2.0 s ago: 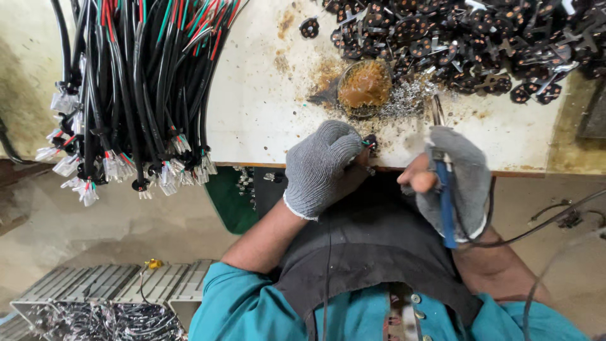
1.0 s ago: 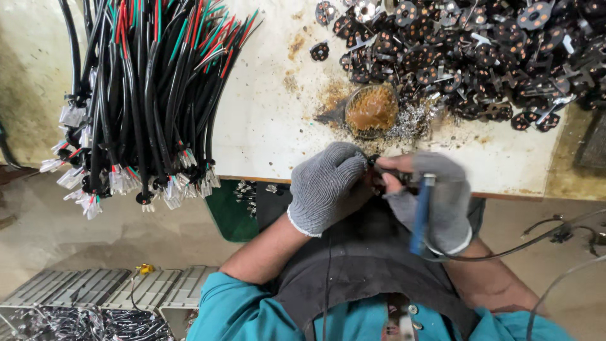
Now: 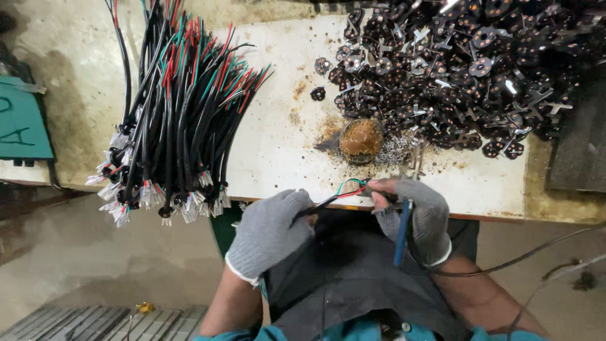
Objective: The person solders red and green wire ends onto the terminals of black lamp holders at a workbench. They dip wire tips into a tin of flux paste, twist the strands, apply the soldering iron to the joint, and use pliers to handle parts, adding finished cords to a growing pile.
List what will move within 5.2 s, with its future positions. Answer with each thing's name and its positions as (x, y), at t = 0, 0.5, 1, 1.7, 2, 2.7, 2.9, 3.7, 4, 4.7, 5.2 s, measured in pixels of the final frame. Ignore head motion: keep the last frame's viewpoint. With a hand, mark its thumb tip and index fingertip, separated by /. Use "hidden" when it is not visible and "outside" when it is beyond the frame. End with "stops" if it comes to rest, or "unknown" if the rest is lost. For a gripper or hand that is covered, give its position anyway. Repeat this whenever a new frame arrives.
blue-handled soldering iron: (409, 204) (456, 203) (473, 162) (417, 214) (421, 218) (440, 199) (438, 219) (403, 237) (408, 241) (378, 239) (341, 181)
round black lamp holder disc: hidden hidden (438, 142) (369, 208) (367, 207) (364, 191) (367, 189) (367, 185) (370, 190) stops
right hand: (381, 193)/(381, 183) (416, 188)/(461, 179) (439, 149)/(468, 138) (376, 211)/(380, 205) (381, 216)/(383, 207) (403, 189)/(409, 183) (398, 204)/(403, 197) (387, 242)/(397, 238) (388, 236)/(395, 233) (365, 253)/(373, 229) outside/(315, 310)

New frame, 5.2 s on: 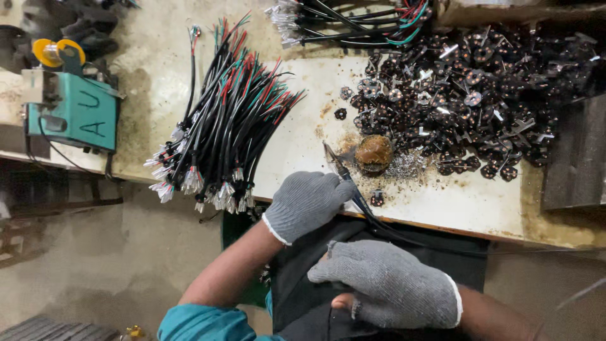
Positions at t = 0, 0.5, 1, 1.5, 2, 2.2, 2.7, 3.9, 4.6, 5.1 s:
blue-handled soldering iron: (351, 188) (350, 183) (350, 183) (350, 183) (350, 183) (347, 178) (392, 237) (444, 210) (435, 233) (427, 234)
black cord with red and green wire ends: hidden hidden hidden hidden hidden hidden hidden (217, 210) (329, 223) (330, 222)
left hand: (340, 202)/(339, 196) outside unknown
right hand: (336, 306)/(320, 274) (260, 311)/(230, 251) (279, 319)/(266, 280) (282, 329)/(271, 321) (346, 279)/(330, 277) (367, 276)/(339, 269) (393, 242)/(391, 232) (419, 215)/(439, 192) (386, 235)/(390, 229) (395, 231)/(394, 225)

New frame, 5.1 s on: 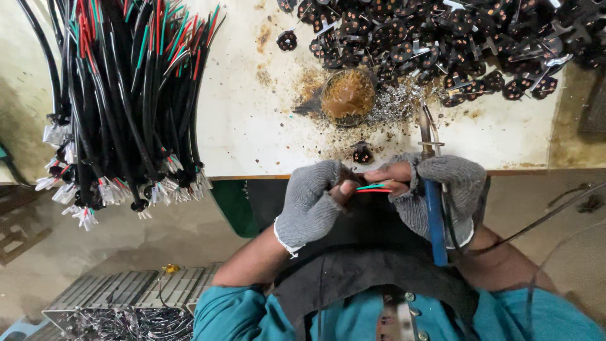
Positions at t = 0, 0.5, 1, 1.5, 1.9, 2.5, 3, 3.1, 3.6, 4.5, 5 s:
blue-handled soldering iron: (432, 185) (441, 174) (431, 163) (430, 163) (428, 154) (401, 153) (418, 192) (420, 197) (411, 208) (414, 205) (409, 202)
black cord with red and green wire ends: (312, 194) (326, 190) (324, 180) (320, 180) (272, 161) (273, 160) (305, 181) (307, 181) (307, 177) (305, 177) (302, 175)
left hand: (353, 182)/(347, 190) (369, 204)/(367, 181) (362, 179)/(359, 171) (349, 187)/(355, 175) (320, 145)/(310, 144) (319, 132)/(308, 134) (349, 182)/(344, 167) (349, 180)/(344, 165) (357, 179)/(347, 165) (356, 172)/(346, 161) (357, 177)/(347, 163)
right hand: (393, 187)/(391, 179) (385, 185)/(395, 176) (379, 170)/(388, 164) (377, 174)/(397, 157) (382, 159)/(394, 156) (368, 153)/(381, 152) (388, 206)/(402, 170) (390, 208)/(401, 179) (396, 204)/(394, 189) stops

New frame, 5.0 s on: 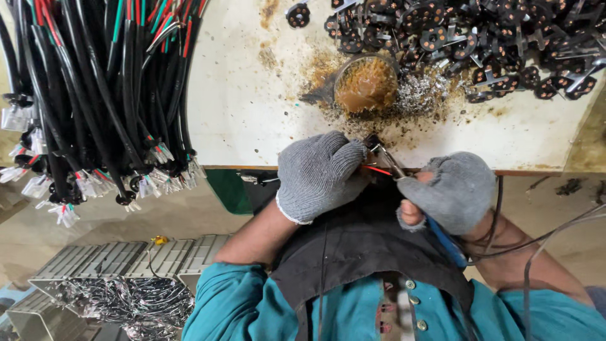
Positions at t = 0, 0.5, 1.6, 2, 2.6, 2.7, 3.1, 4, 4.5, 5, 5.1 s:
blue-handled soldering iron: (417, 202) (412, 201) (450, 183) (429, 168) (440, 171) (456, 180) (452, 173) (445, 198) (447, 191) (478, 187) (482, 167)
black cord with red and green wire ends: (308, 171) (309, 171) (308, 175) (308, 176) (308, 176) (306, 176) (310, 189) (323, 199) (323, 196) (280, 173) (278, 151)
round black lamp holder disc: (372, 143) (372, 143) (372, 143) (372, 143) (372, 143) (372, 143) (372, 149) (373, 147) (374, 145) (303, 92) (309, 66)
left hand: (365, 175)/(357, 161) (367, 172)/(358, 159) (367, 172)/(358, 163) (372, 169)/(359, 160) (366, 169)/(359, 159) (366, 171)/(358, 161) (360, 188)/(363, 171) (364, 201)/(359, 194) (371, 199)/(364, 196) (336, 154)/(318, 161) (326, 128)/(310, 130)
right hand: (402, 198)/(400, 186) (401, 205)/(398, 189) (408, 181)/(415, 165) (396, 162)/(393, 151) (393, 162)/(400, 151) (396, 173)/(418, 158) (392, 165)/(402, 164) (386, 183)/(395, 187) (389, 193)/(401, 185) (414, 171)/(429, 172) (417, 155)/(431, 157)

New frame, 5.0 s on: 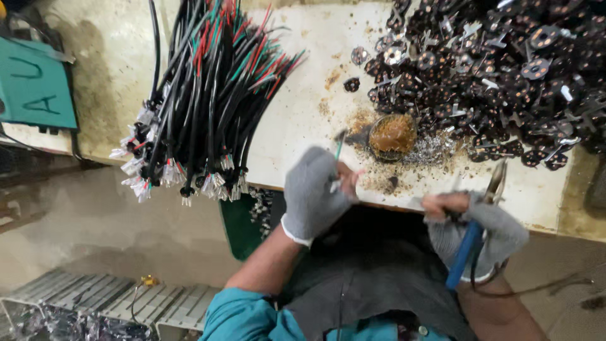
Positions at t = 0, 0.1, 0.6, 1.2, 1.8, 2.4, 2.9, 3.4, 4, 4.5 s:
blue-handled soldering iron: (478, 223) (481, 208) (478, 207) (477, 205) (467, 232) (429, 213) (426, 215) (431, 249) (419, 251) (422, 251)
black cord with red and green wire ends: (314, 189) (316, 173) (321, 164) (318, 180) (348, 227) (336, 207) (336, 207) (337, 205) (334, 198) (333, 199)
round black lamp holder disc: (341, 136) (348, 119) (355, 110) (339, 123) (410, 209) (391, 191) (391, 189) (389, 190) (388, 185) (389, 184)
left hand: (362, 182)/(347, 184) (356, 161)/(344, 159) (365, 142)/(356, 141) (360, 158)/(349, 160) (395, 245)/(385, 238) (378, 211)/(375, 197) (380, 203)/(377, 195) (381, 202)/(378, 190) (382, 204)/(379, 186) (384, 200)/(381, 187)
right hand: (424, 204)/(438, 208) (427, 194)/(440, 197) (430, 182)/(440, 190) (432, 191)/(459, 184) (407, 221)/(419, 202) (399, 204)/(404, 199) (403, 208)/(401, 205) (405, 246)/(410, 228) (409, 256)/(400, 235) (414, 251)/(409, 236)

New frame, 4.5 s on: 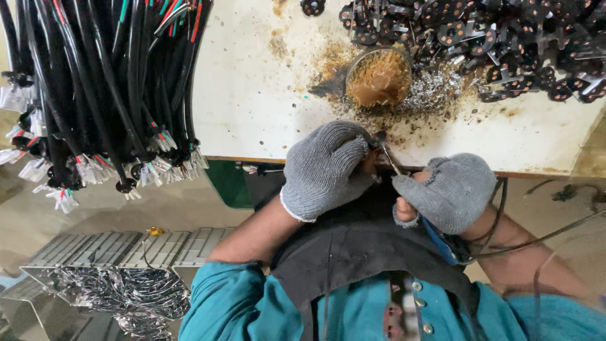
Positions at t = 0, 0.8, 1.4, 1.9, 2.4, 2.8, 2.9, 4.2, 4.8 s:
blue-handled soldering iron: (415, 201) (414, 205) (436, 192) (456, 174) (467, 173) (479, 173) (477, 172) (491, 175) (470, 175)
black cord with red and green wire ends: (311, 165) (312, 164) (310, 165) (311, 170) (308, 168) (309, 169) (309, 169) (301, 146) outside
round black lamp holder disc: (378, 138) (379, 140) (380, 143) (380, 146) (381, 145) (381, 146) (381, 146) (441, 108) hidden
black cord with lamp holder attached: (7, 21) (7, 21) (7, 21) (7, 21) (7, 21) (7, 21) (7, 21) (7, 21) (186, 101)
left hand: (371, 158)/(367, 146) (372, 160)/(366, 147) (371, 156)/(367, 149) (370, 163)/(367, 151) (371, 158)/(369, 148) (371, 160)/(367, 149) (371, 160)/(368, 148) (328, 155)/(340, 137) unknown
right hand: (406, 202)/(401, 187) (405, 209)/(394, 188) (412, 192)/(420, 180) (409, 169)/(435, 159) (406, 158)/(442, 154) (417, 158)/(475, 147) (414, 161)/(470, 152) (425, 154)/(466, 151) (421, 158)/(462, 152)

